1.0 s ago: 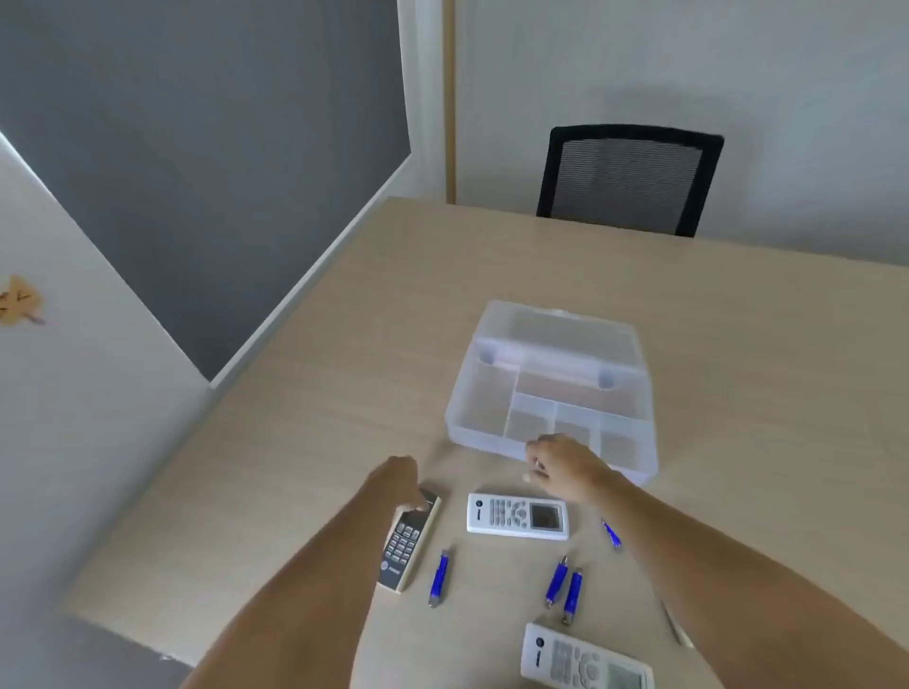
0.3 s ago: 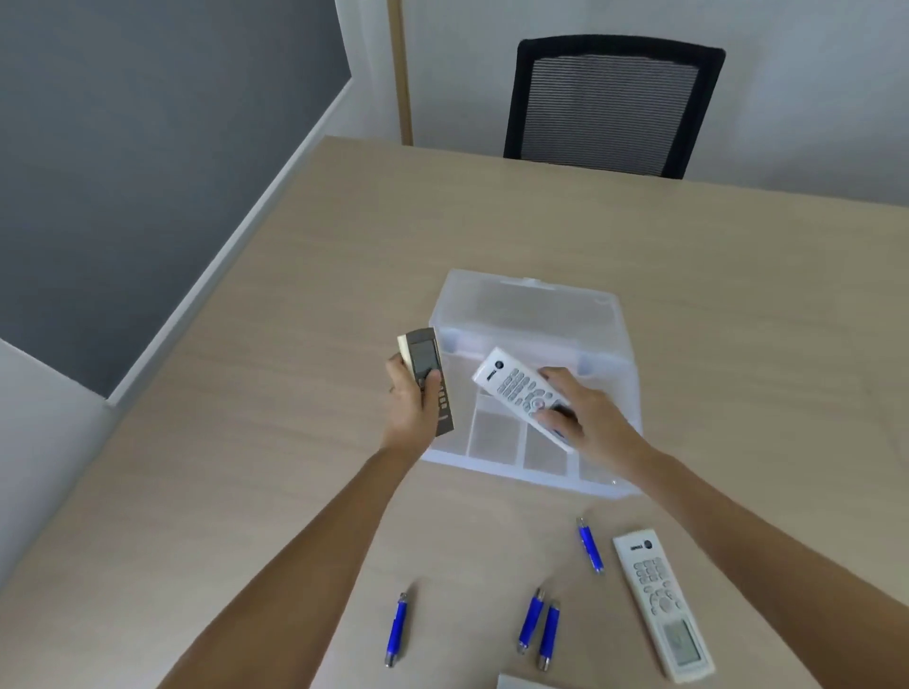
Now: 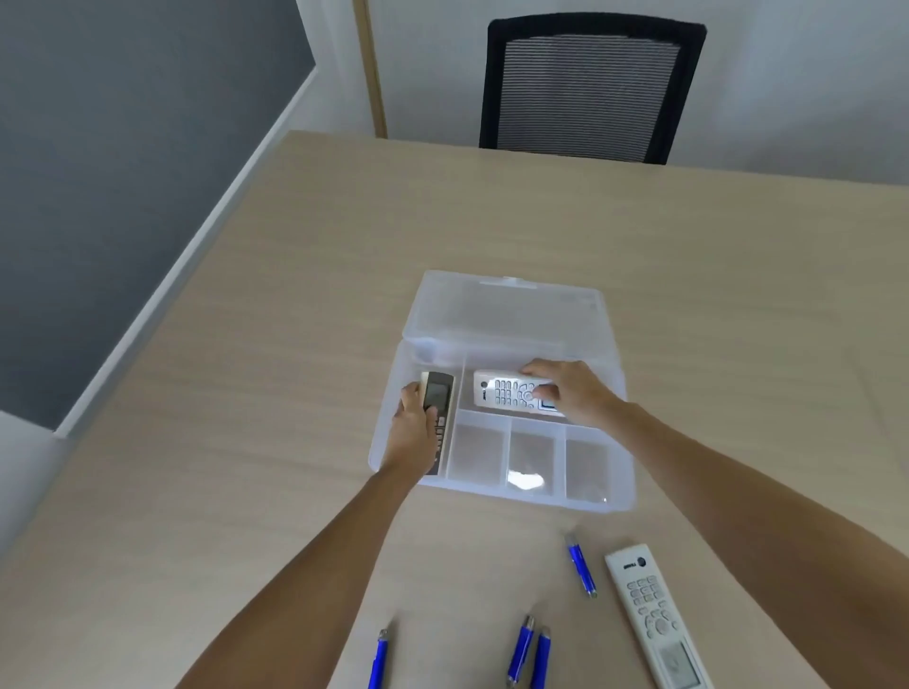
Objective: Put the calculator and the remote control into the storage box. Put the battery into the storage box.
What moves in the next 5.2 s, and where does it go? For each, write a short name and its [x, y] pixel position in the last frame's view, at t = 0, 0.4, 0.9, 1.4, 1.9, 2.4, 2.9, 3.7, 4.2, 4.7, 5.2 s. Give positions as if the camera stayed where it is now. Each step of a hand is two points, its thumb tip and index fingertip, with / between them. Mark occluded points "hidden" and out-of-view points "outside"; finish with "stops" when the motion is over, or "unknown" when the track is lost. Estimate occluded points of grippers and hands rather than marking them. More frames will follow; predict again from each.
dark calculator with cream edges: [435, 419] [439, 428] [438, 438] stops
white remote control: [520, 393] [505, 405] [518, 410] [518, 410] [518, 410] hidden hidden hidden hidden hidden hidden
white remote control: outside outside outside outside [523, 372] [514, 403] hidden hidden hidden hidden hidden
white remote control: [659, 621] [659, 621] [647, 601] [693, 576] [701, 404] [591, 369] [505, 394] [516, 394] stops
blue battery: [379, 661] [379, 661] [379, 661] [379, 661] [379, 661] [379, 661] [379, 661] [426, 631] [474, 602] [443, 512] [560, 455]
blue battery: [521, 649] [521, 649] [521, 649] [521, 649] [521, 649] [521, 649] [521, 649] [521, 649] [480, 606] [456, 516] [570, 459]
blue battery: [541, 661] [541, 661] [541, 661] [541, 661] [541, 661] [541, 661] [541, 661] [541, 661] [543, 662] [607, 463] hidden
blue battery: [581, 567] [581, 567] [581, 567] [581, 567] [581, 567] [581, 567] [581, 567] [596, 604] [554, 657] [619, 462] hidden
left hand: [427, 410]/[418, 393] [428, 426]/[420, 423] [511, 607]/[516, 584] outside [541, 381]/[548, 342] [518, 405]/[525, 385] [433, 455]/[387, 416] [412, 648]/[410, 640] [466, 626]/[454, 589] [463, 529]/[468, 516] [564, 480]/[563, 437]
right hand: [537, 390]/[525, 373] [525, 400]/[512, 394] [638, 632]/[678, 606] [690, 629]/[693, 619] [732, 440]/[723, 419] [631, 374]/[615, 361] [532, 389]/[524, 389] [605, 618]/[600, 590] [536, 672]/[561, 683] [610, 472]/[611, 495] [605, 442]/[603, 443]

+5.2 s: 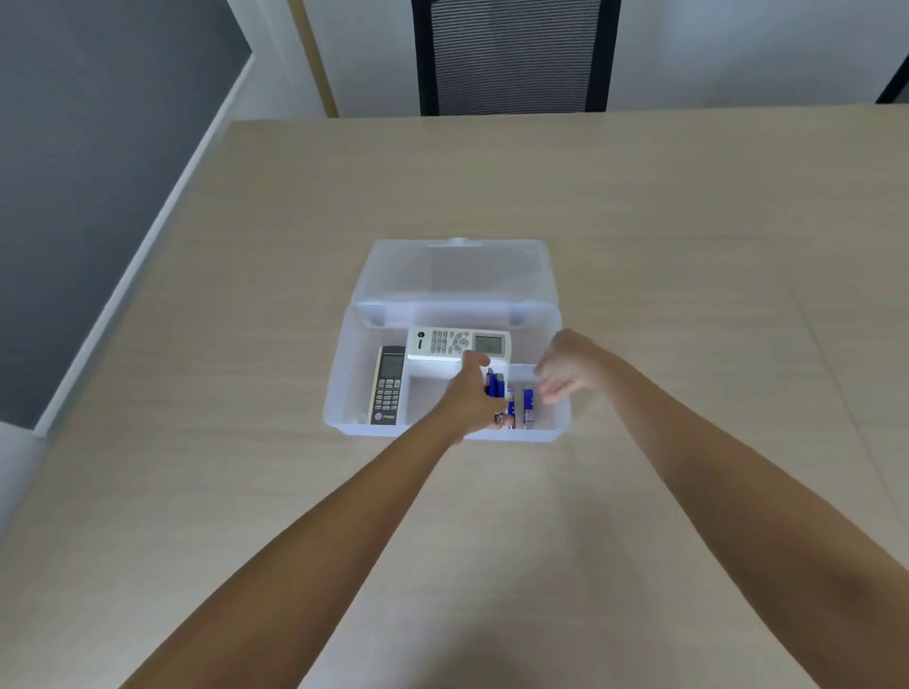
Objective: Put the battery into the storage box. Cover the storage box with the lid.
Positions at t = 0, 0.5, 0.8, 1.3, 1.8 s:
translucent storage box lid: [456, 271] [456, 271] [456, 271] [458, 227] [445, 347]
left hand: [498, 410]/[494, 371] [534, 402]/[541, 395] [417, 421]/[336, 369] [412, 429]/[330, 390] [295, 382]/[323, 379]
right hand: [540, 374]/[538, 375] [564, 303]/[571, 300] [528, 298]/[555, 290] [515, 289]/[547, 260] [538, 369]/[578, 346]

